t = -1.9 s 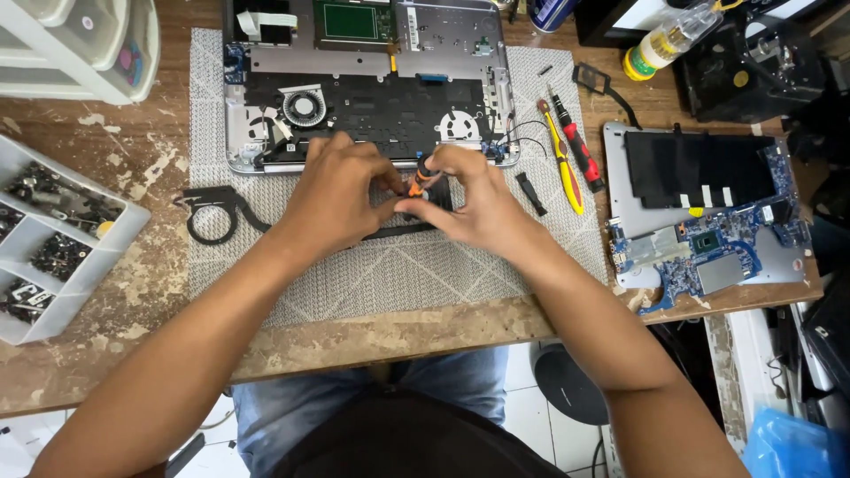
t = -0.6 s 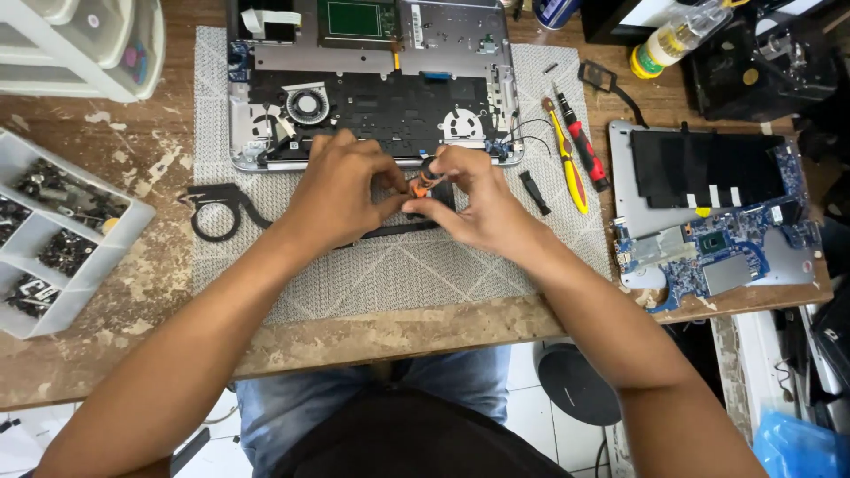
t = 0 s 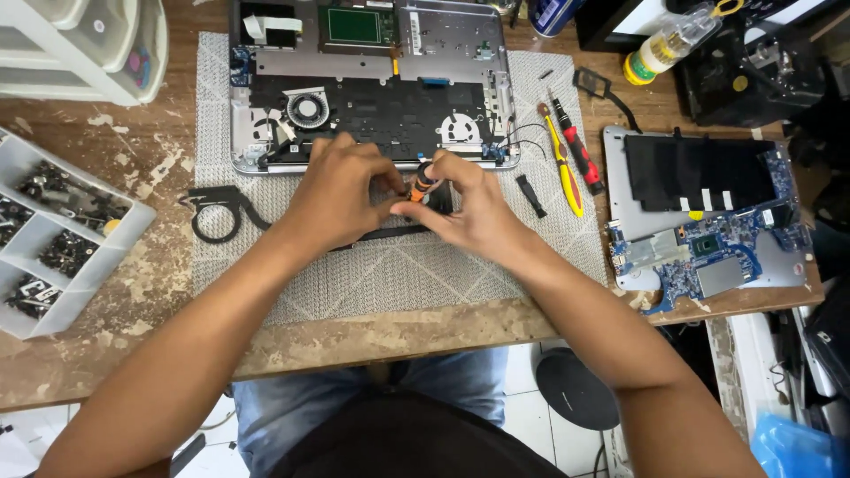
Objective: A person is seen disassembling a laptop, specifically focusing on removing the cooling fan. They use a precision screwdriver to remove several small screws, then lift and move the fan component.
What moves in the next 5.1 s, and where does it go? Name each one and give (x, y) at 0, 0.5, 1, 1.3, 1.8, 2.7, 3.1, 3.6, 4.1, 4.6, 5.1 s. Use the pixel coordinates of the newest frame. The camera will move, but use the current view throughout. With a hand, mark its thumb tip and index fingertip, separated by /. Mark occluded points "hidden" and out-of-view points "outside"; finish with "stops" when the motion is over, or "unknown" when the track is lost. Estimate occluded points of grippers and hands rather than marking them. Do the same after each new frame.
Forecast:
orange and black precision screwdriver: (422, 185) (426, 181) (414, 200) (422, 183) (422, 184) (497, 127) (478, 142) (480, 134) (471, 140) (466, 181) (483, 166)
black heat pipe assembly with attached fan: (321, 230) (322, 229) (322, 222) (323, 223) (322, 223) (325, 220) (325, 221) (324, 217) (325, 221) (322, 208) (333, 206)
left hand: (397, 208)/(394, 195) (401, 207)/(397, 195) (399, 207)/(393, 196) (398, 209)/(393, 195) (395, 207)/(393, 196) (393, 202)/(418, 194) (391, 204)/(427, 194) (416, 229)/(410, 179) (410, 232)/(410, 189) (406, 233)/(419, 189) (388, 237)/(385, 208)
right hand: (409, 203)/(432, 174) (417, 201)/(436, 168) (409, 212)/(414, 185) (414, 207)/(428, 169) (412, 204)/(426, 163) (472, 145)/(531, 92) (461, 154)/(501, 103) (476, 144)/(489, 95) (473, 164)/(455, 138) (440, 200)/(445, 196) (454, 177)/(456, 189)

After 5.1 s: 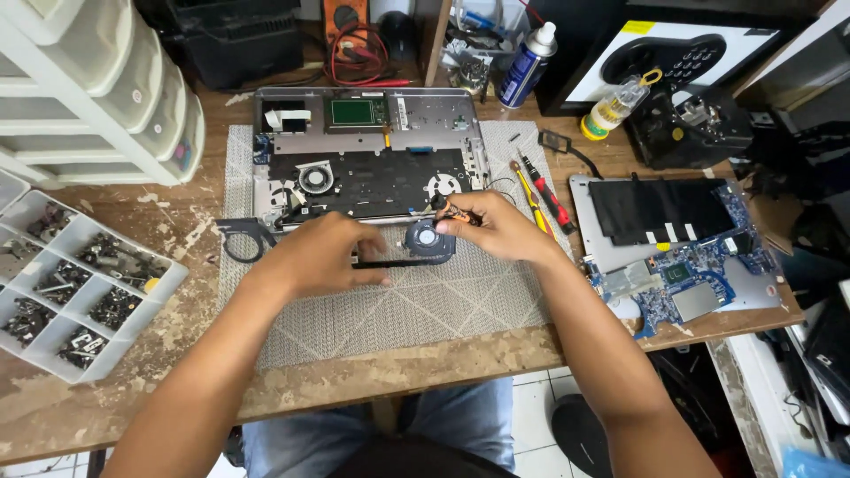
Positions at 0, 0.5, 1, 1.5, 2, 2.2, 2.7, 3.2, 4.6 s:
orange and black precision screwdriver: (461, 215) (473, 195) (475, 190) (467, 194) (465, 194) (466, 193) (464, 194) (466, 185) (446, 220)
black heat pipe assembly with attached fan: (337, 256) (344, 252) (347, 248) (343, 253) (341, 252) (341, 253) (341, 254) (348, 252) (356, 189)
left hand: (385, 280)/(382, 256) (374, 264)/(386, 259) (377, 262)/(390, 257) (376, 266)/(388, 261) (377, 266)/(387, 261) (377, 265)/(386, 260) (378, 266)/(385, 261) (380, 262)/(386, 260) (376, 203)/(378, 195)
right hand: (437, 226)/(440, 235) (452, 212)/(445, 195) (458, 214)/(448, 195) (441, 231)/(440, 187) (436, 228)/(435, 183) (440, 229)/(436, 179) (439, 227)/(432, 185) (447, 201)/(441, 172) (424, 240)/(416, 236)

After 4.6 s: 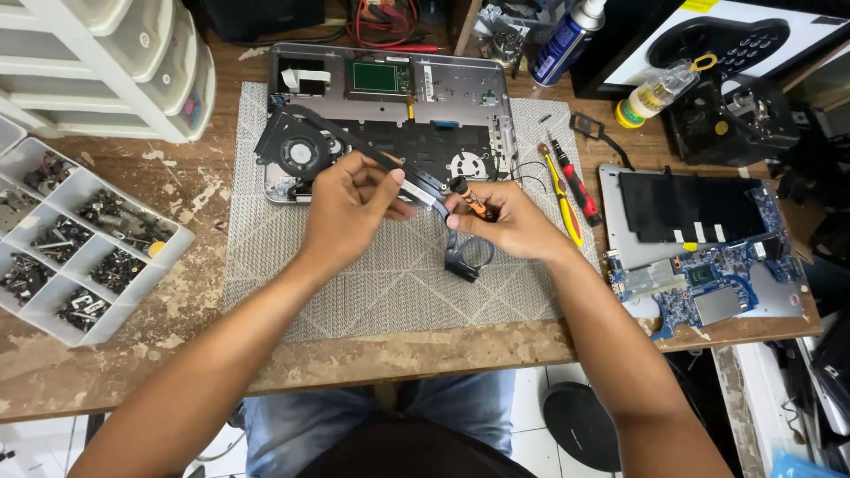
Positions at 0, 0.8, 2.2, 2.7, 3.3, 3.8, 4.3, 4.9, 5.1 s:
orange and black precision screwdriver: (474, 203) (484, 229) (564, 137) (538, 184) (539, 178) stops
black heat pipe assembly with attached fan: (379, 162) (389, 238) (365, 225) stops
small silver and black cooling fan: (334, 146) (334, 146) (334, 146) (334, 146) (333, 149) (330, 146) (338, 147) (424, 209) (431, 218)
left hand: (400, 179)/(402, 170) (355, 168)/(388, 209) (384, 250)/(393, 214) (386, 247)/(387, 218) (342, 172)/(339, 130) (333, 169)/(333, 121) (353, 172)/(334, 105) (429, 231)/(421, 168) (434, 241)/(428, 179)
right hand: (447, 222)/(440, 218) (462, 251)/(451, 253) (559, 131)/(566, 124) (528, 172)/(542, 160) (532, 140)/(532, 140) (469, 191)/(467, 192) (467, 191)/(466, 190) (453, 214)/(444, 176) (449, 228)/(437, 177)

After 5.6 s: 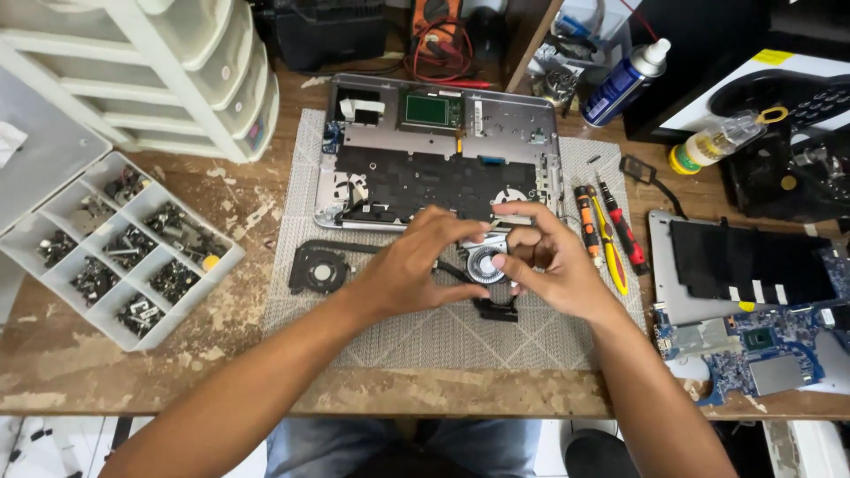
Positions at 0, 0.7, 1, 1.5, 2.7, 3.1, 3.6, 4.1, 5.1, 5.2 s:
small silver and black cooling fan: (487, 263) (500, 245) (502, 246) (525, 244) (510, 284) (509, 278) stops
left hand: (484, 293)/(490, 231) (483, 290)/(490, 241) (481, 291)/(477, 252) (465, 291)/(476, 274) (442, 282)/(476, 289) (443, 277)/(472, 283) (454, 283)/(470, 289) stops
right hand: (501, 265)/(497, 210) (502, 246)/(502, 213) (513, 235)/(499, 229) (532, 227)/(509, 217) (513, 263)/(481, 239) (518, 256)/(498, 236) (513, 267)/(497, 242) (513, 268)/(497, 244) (519, 288)/(501, 254) (520, 294)/(501, 255)

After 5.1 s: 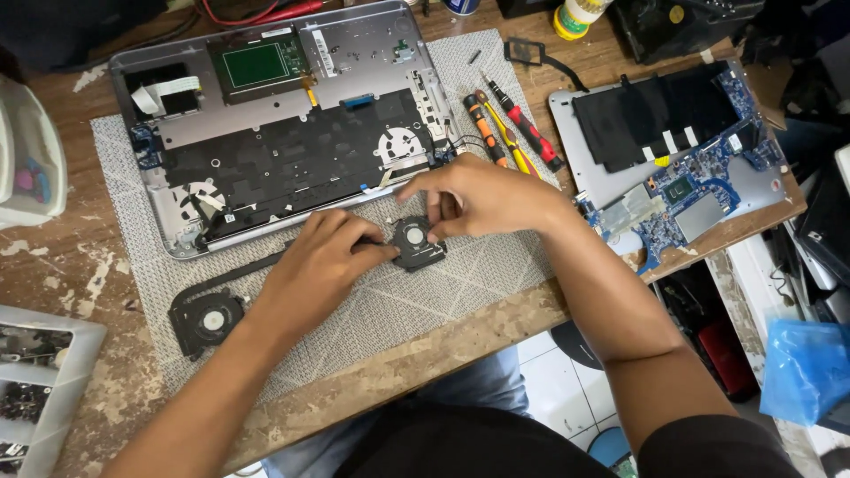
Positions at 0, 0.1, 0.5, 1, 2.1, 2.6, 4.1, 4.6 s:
black heat pipe assembly with attached fan: (299, 255) (297, 255) (290, 251) (277, 251) (276, 252) (280, 250) stops
small silver and black cooling fan: (414, 238) (414, 238) (408, 238) (397, 238) stops
left hand: (366, 254)/(384, 259) (365, 256)/(383, 262) (355, 254)/(378, 260) (364, 266)/(375, 242) (392, 279)/(395, 254) (393, 282)/(398, 241) (397, 275)/(403, 261) (397, 274)/(402, 260)
right hand: (433, 240)/(403, 210) (436, 245)/(402, 212) (437, 257)/(404, 215) (426, 257)/(396, 216) (423, 246)/(399, 218) (433, 238)/(399, 217) (436, 234)/(382, 196) (432, 236)/(392, 206)

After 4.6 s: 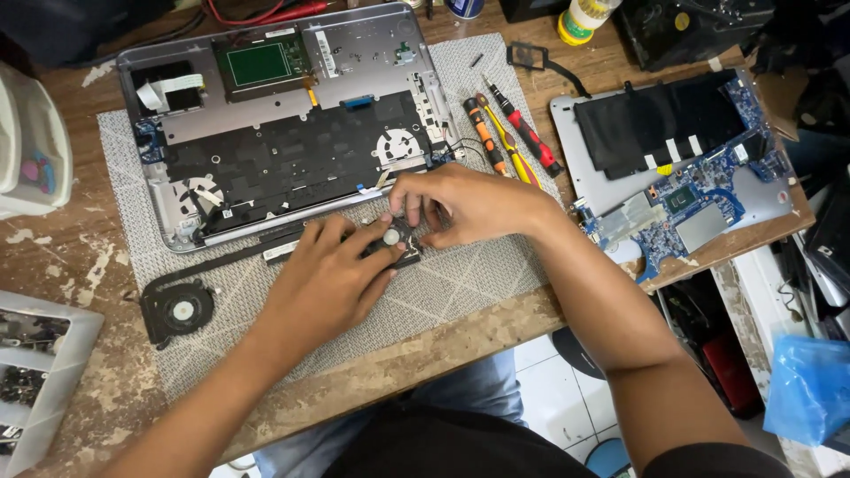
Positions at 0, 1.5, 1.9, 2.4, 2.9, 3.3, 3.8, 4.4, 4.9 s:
left hand: (389, 275)/(395, 261) (375, 272)/(383, 225) (379, 273)/(380, 199) (378, 271)/(369, 203) (379, 269)/(385, 237) (381, 269)/(384, 231) stops
right hand: (426, 237)/(387, 207) (406, 241)/(390, 221) (406, 239)/(389, 217) (410, 242)/(387, 212) (425, 249)/(390, 213) (427, 252)/(388, 213) (428, 253)/(388, 216) (436, 250)/(382, 197) (439, 253)/(381, 198)

